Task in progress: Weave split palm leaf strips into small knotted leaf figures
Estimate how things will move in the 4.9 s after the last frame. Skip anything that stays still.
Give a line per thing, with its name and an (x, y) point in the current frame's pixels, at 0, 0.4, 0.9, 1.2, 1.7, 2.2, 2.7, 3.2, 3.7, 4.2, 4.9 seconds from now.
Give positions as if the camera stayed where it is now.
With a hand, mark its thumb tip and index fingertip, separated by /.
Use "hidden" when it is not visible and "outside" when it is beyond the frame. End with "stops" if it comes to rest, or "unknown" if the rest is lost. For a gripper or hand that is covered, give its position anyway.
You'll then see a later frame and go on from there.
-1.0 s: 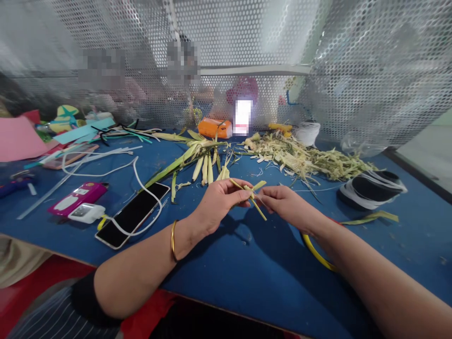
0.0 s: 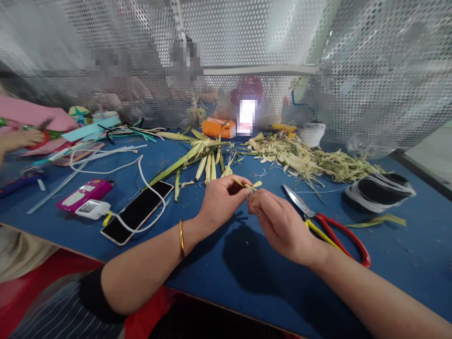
small knotted palm leaf figure: (249, 188) (258, 210) (261, 198) (245, 180) (252, 197) (263, 202) (248, 186) (263, 211) (246, 184) (262, 206) (257, 228)
left hand: (251, 191)/(252, 187) (260, 213)/(258, 207) (263, 202)/(263, 195) (246, 182)/(245, 179) (253, 199)/(254, 197) (264, 203)/(257, 196) (248, 187)/(243, 183) (265, 214)/(259, 206) (244, 185)/(242, 183) (252, 209)/(252, 214) (250, 230)/(253, 223)
right hand: (257, 208)/(256, 221) (269, 190)/(271, 203) (262, 196)/(264, 204) (260, 199)/(261, 209) (264, 199)/(266, 212) (260, 194)/(263, 204) (258, 201)/(258, 213) (265, 190)/(270, 201) (254, 198)/(254, 209) (269, 200)/(271, 212) (265, 216)/(263, 226)

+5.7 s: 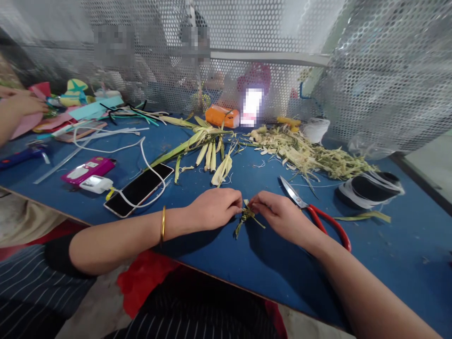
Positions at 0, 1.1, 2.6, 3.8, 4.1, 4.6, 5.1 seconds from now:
left hand: (238, 209)/(238, 212) (257, 200)/(248, 206) (258, 208)/(252, 205) (256, 205)/(251, 201) (254, 207)/(251, 203) (245, 199)/(250, 199) (250, 194)/(250, 197)
right hand: (256, 203)/(252, 212) (253, 204)/(254, 216) (257, 201)/(257, 209) (258, 198)/(254, 200) (255, 200)/(248, 197) stops

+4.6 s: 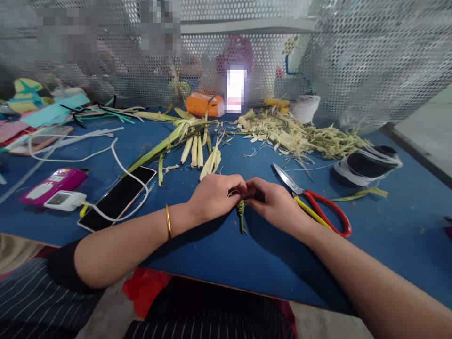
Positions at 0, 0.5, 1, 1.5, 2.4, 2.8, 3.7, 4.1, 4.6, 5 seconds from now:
pale folded palm leaf bundle: (211, 163) (211, 163) (211, 163) (212, 158) (225, 162) stops
left hand: (238, 194)/(243, 194) (242, 189)/(243, 191) (239, 188)/(241, 190) (230, 184)/(229, 188) (243, 187)/(240, 192) (239, 188)/(238, 193) (242, 191)/(242, 198) (245, 196)/(244, 199) (245, 190)/(242, 193) (246, 189)/(242, 191)
right hand: (252, 201)/(242, 195) (249, 194)/(240, 193) (253, 192)/(253, 197) (260, 197)/(258, 203) (248, 192)/(252, 198) (250, 194)/(252, 200) (243, 190)/(248, 198) (247, 184)/(248, 186) (249, 195)/(251, 203) (244, 195)/(248, 203)

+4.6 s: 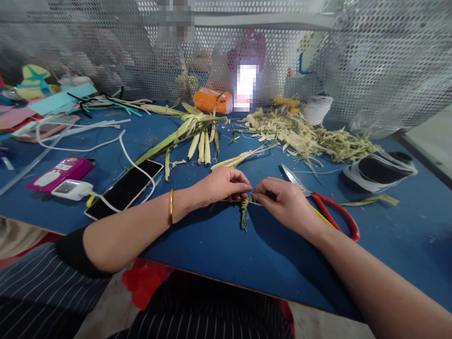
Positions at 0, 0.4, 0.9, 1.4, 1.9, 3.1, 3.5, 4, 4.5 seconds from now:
small knotted palm leaf figure: (244, 202) (243, 203) (245, 202) (246, 199) (248, 199) (249, 194) (246, 193) (243, 188) (248, 199)
left hand: (252, 188)/(249, 191) (254, 188)/(249, 190) (252, 195)/(250, 192) (242, 188)/(246, 192) (251, 184)/(249, 187) (248, 182)/(248, 188) (251, 181)/(248, 185) (233, 173)/(235, 178) (249, 175)/(246, 180)
right hand: (256, 194)/(258, 202) (251, 194)/(255, 202) (257, 187)/(254, 188) (257, 191)/(249, 187) (254, 190)/(246, 189) (256, 184)/(261, 190) (260, 186)/(264, 191) (268, 184)/(274, 192) (256, 188)/(262, 195)

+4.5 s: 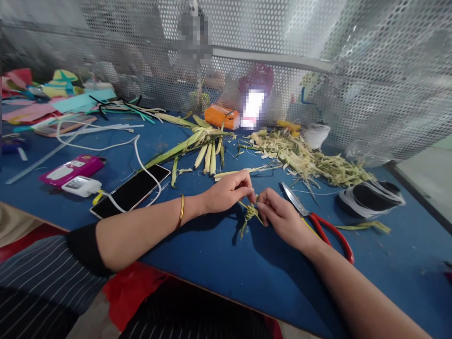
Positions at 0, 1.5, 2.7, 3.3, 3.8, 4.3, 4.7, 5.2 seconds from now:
small knotted palm leaf figure: (250, 212) (260, 198) (242, 185) (236, 179) (234, 177) (233, 176) stops
scissors with red and yellow handles: (307, 214) (307, 214) (304, 217) (308, 215) (261, 180) (266, 192) (271, 194) (267, 198)
left hand: (253, 189)/(250, 193) (268, 203)/(258, 192) (246, 187)/(242, 194) (243, 181)/(237, 187) (238, 174)/(232, 180) (240, 168)/(230, 178) (236, 169)/(235, 176) (238, 169)/(234, 174)
right hand: (258, 202)/(263, 210) (269, 188)/(266, 197) (301, 219)/(309, 214) (318, 239)/(316, 216) (279, 191)/(264, 179) (281, 199)/(269, 192) (283, 202)/(271, 198) (275, 211)/(266, 199)

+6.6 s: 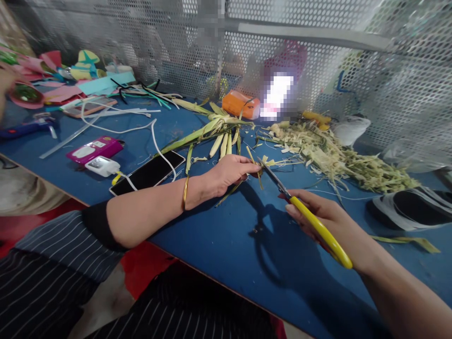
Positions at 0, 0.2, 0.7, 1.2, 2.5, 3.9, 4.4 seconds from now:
small knotted palm leaf figure: (257, 167) (257, 166) (256, 166) (253, 159) (241, 151) (256, 164) (268, 175)
scissors with red and yellow handles: (290, 198) (289, 198) (304, 186) hidden (288, 214) stops
left hand: (261, 169)/(259, 174) (260, 169)/(260, 172) (260, 165)/(259, 169) (255, 154)/(253, 156) (243, 144)/(240, 147) (261, 166)/(260, 165) (272, 171)/(264, 178)
right hand: (283, 205)/(280, 206) (282, 206)/(281, 210) (292, 196)/(289, 188) unknown

